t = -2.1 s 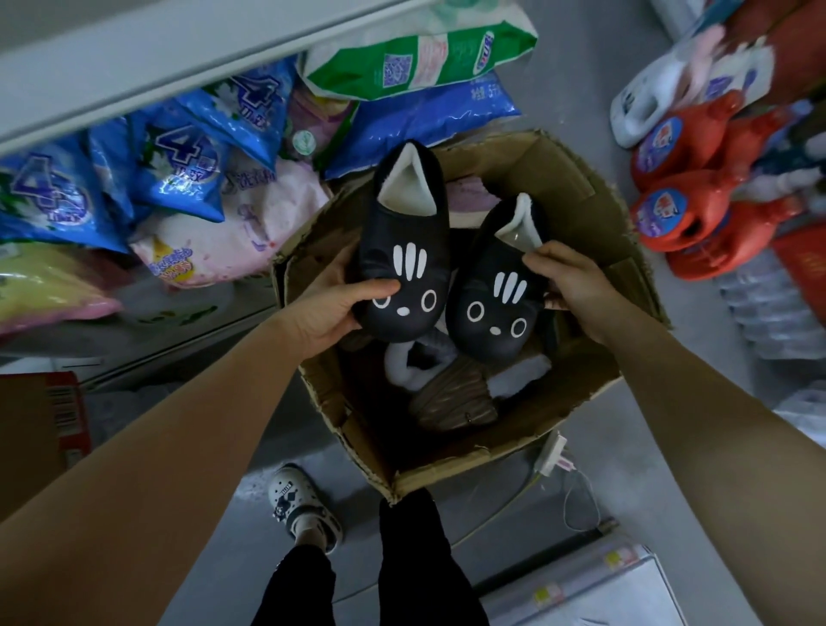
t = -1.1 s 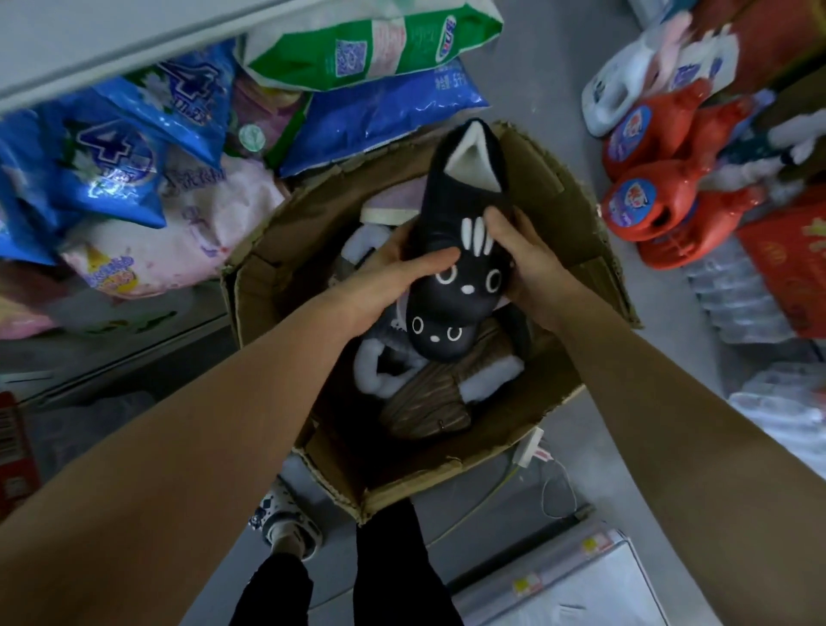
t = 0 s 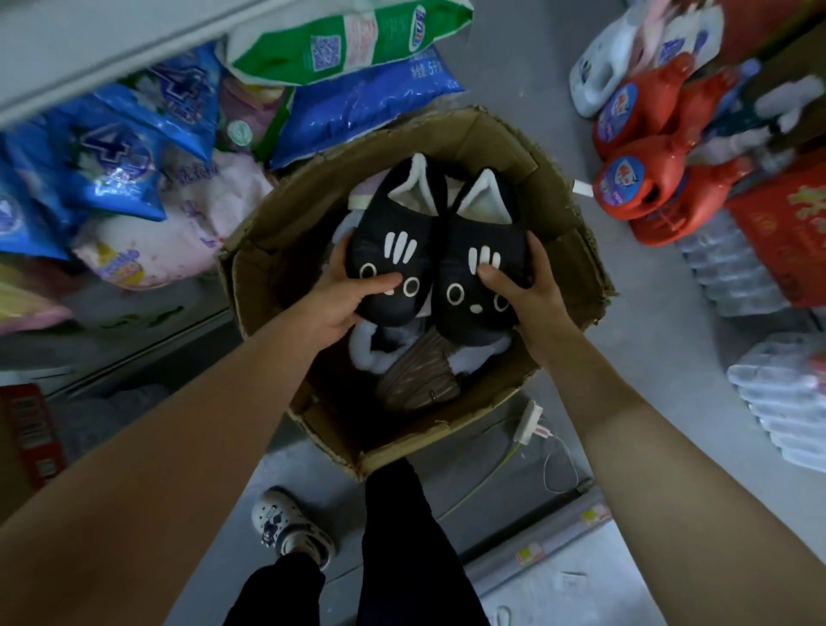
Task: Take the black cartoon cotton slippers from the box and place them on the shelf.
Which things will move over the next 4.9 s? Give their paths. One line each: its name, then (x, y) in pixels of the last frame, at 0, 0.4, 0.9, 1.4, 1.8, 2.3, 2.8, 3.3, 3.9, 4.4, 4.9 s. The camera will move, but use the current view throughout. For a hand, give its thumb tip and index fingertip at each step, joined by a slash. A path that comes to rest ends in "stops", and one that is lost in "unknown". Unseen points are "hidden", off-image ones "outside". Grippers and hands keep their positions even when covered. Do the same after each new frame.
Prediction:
black cat-face slipper: (398, 243) (166, 303) hidden hidden hidden hidden hidden hidden hidden hidden hidden
black cat-face slipper: (480, 258) (309, 294) hidden hidden hidden hidden hidden hidden hidden hidden hidden
left hand: (402, 284)/(370, 231) (212, 352)/(166, 283) unknown
right hand: (479, 268)/(520, 234) (321, 306)/(381, 206) unknown

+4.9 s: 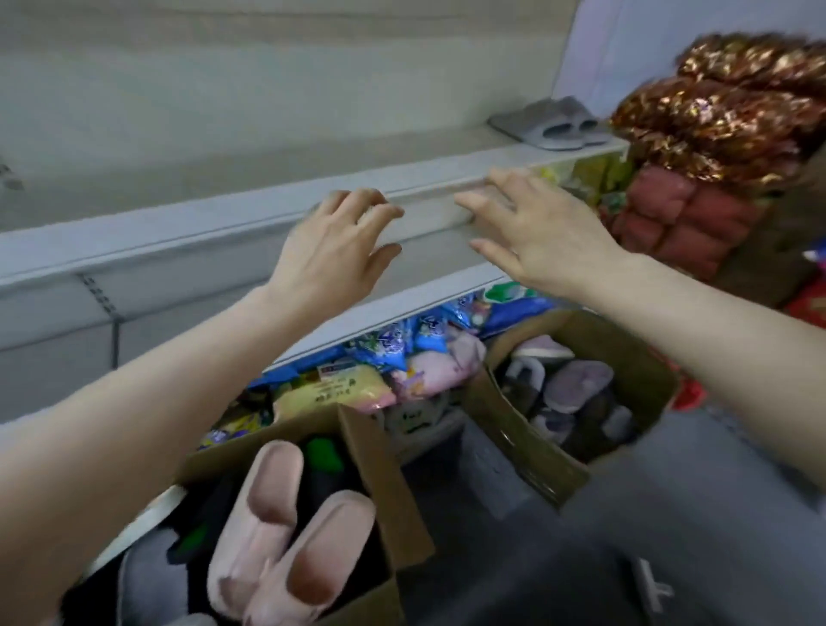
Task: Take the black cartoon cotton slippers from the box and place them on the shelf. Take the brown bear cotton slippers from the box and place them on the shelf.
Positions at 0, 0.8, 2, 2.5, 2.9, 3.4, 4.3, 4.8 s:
brown bear cotton slipper: (521, 383) (521, 383) (521, 394) (533, 407) (532, 399) (533, 402) (542, 379) (514, 339)
brown bear cotton slipper: (601, 426) (601, 426) (603, 409) (600, 417) (606, 347) (583, 356) (606, 344) (612, 301)
left hand: (397, 243)/(393, 210) (570, 345)/(563, 340) (537, 387)/(531, 387) (557, 391)/(552, 386) (558, 378)/(552, 372) (542, 392)/(523, 363) (558, 378)/(529, 363) (544, 349)/(512, 331)
right hand: (475, 238)/(470, 192) (626, 348)/(621, 328) (612, 393)/(602, 393) (613, 414)/(596, 399) (601, 332)/(592, 326) (588, 371)/(589, 357) (612, 353)/(602, 338) (609, 311)/(592, 290)

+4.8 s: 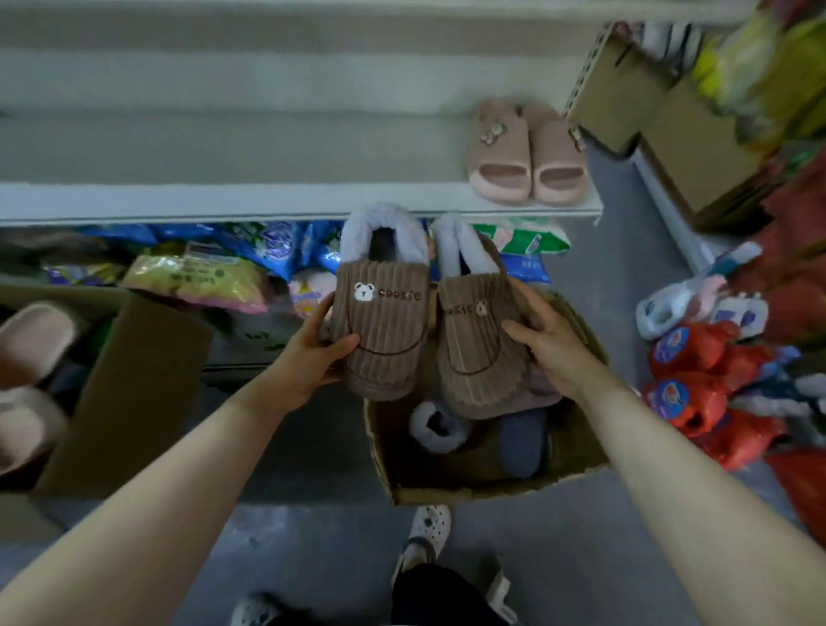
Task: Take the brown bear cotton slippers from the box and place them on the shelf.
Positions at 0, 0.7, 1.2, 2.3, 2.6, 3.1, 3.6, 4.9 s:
brown bear cotton slipper: (381, 303) outside hidden hidden hidden hidden hidden hidden
brown bear cotton slipper: (476, 316) outside outside hidden hidden hidden hidden hidden
left hand: (355, 339)/(338, 294) outside unknown
right hand: (502, 327)/(505, 283) outside outside unknown

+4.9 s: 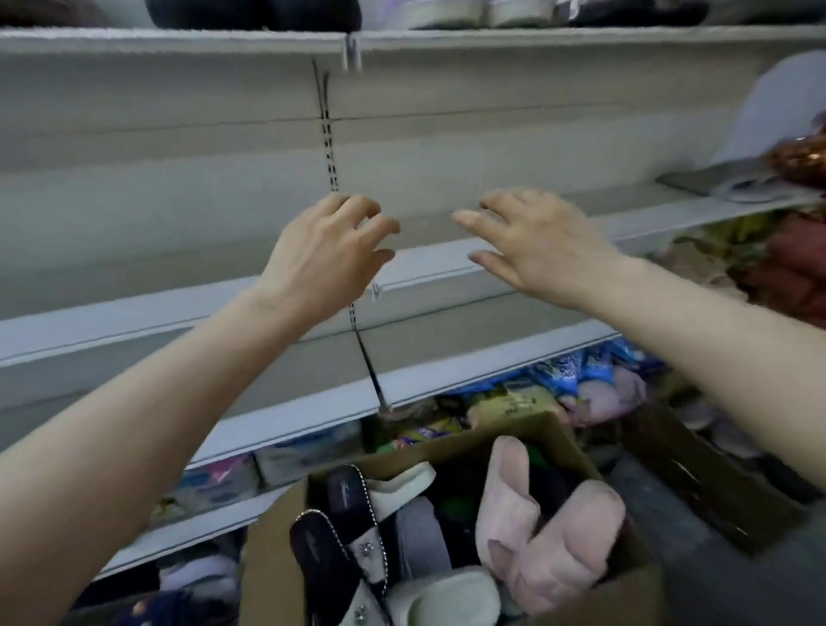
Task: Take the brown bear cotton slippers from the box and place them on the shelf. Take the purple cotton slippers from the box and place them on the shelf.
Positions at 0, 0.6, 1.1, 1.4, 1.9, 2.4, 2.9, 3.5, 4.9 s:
purple cotton slipper: (694, 413) (694, 413) (694, 413) (694, 413) (694, 413) (694, 413) (702, 440) (725, 442) (636, 395)
purple cotton slipper: (736, 436) (736, 436) (736, 436) (736, 436) (736, 436) (746, 442) (746, 445) (753, 435) (684, 363)
left hand: (383, 253)/(381, 231) (778, 337)/(755, 328) (753, 373)/(745, 370) (749, 408)/(748, 396) (729, 415)/(724, 401) (709, 404)/(700, 397) (745, 432)/(690, 419) (748, 426)/(710, 414) (691, 422)/(638, 386)
right hand: (476, 250)/(472, 213) outside outside (810, 424)/(800, 408) (794, 433)/(783, 417) (768, 425)/(780, 436) (766, 432)/(778, 415) (773, 420)/(763, 405) (754, 367)/(728, 336)

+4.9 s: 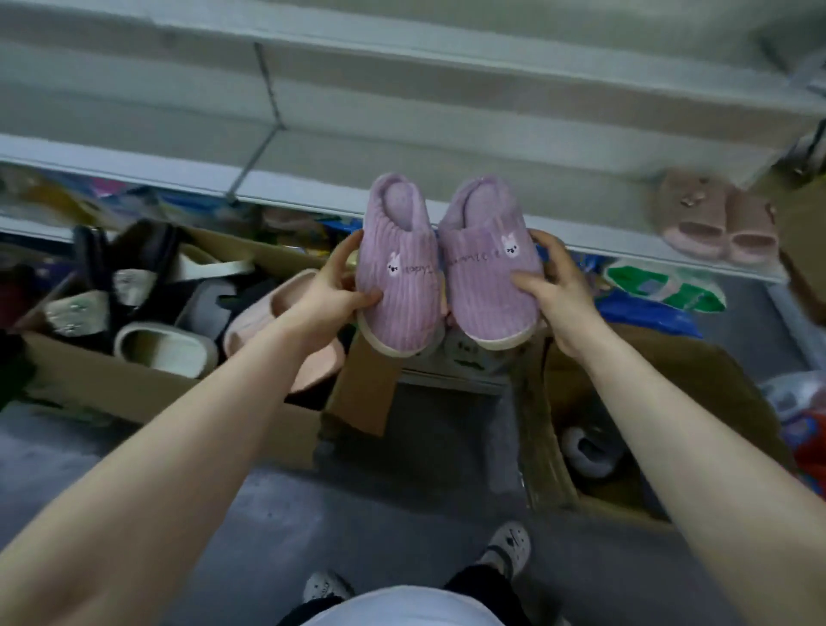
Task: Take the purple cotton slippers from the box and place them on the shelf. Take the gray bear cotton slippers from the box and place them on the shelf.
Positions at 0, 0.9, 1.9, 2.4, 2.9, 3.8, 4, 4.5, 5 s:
purple cotton slipper: (399, 267) outside outside outside outside outside outside outside hidden
purple cotton slipper: (490, 265) outside outside outside outside outside outside outside hidden
left hand: (382, 299)/(365, 241) outside outside outside outside outside outside outside outside
right hand: (509, 282)/(519, 237) outside outside outside outside outside outside outside outside

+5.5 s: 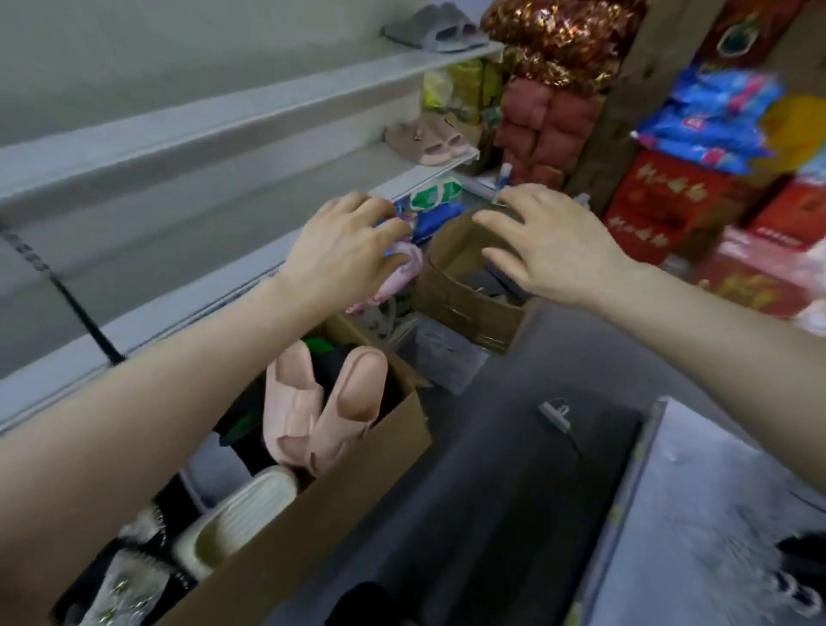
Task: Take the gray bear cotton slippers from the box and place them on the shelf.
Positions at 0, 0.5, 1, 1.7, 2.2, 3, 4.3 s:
gray bear cotton slipper: (488, 283) (488, 283) (488, 283) (488, 283) (500, 281) (478, 276) (455, 285)
left hand: (404, 254)/(397, 233) (492, 217)/(490, 205) (493, 224)/(490, 219) (496, 288)/(491, 274) (480, 279)/(479, 267) (476, 254)/(462, 250) (469, 281)/(455, 280)
right hand: (487, 249)/(488, 213) (547, 228)/(546, 217) (539, 231)/(534, 223) (514, 262)/(511, 250) (504, 271)/(505, 259) (499, 267)/(498, 265) (505, 253)/(498, 248)

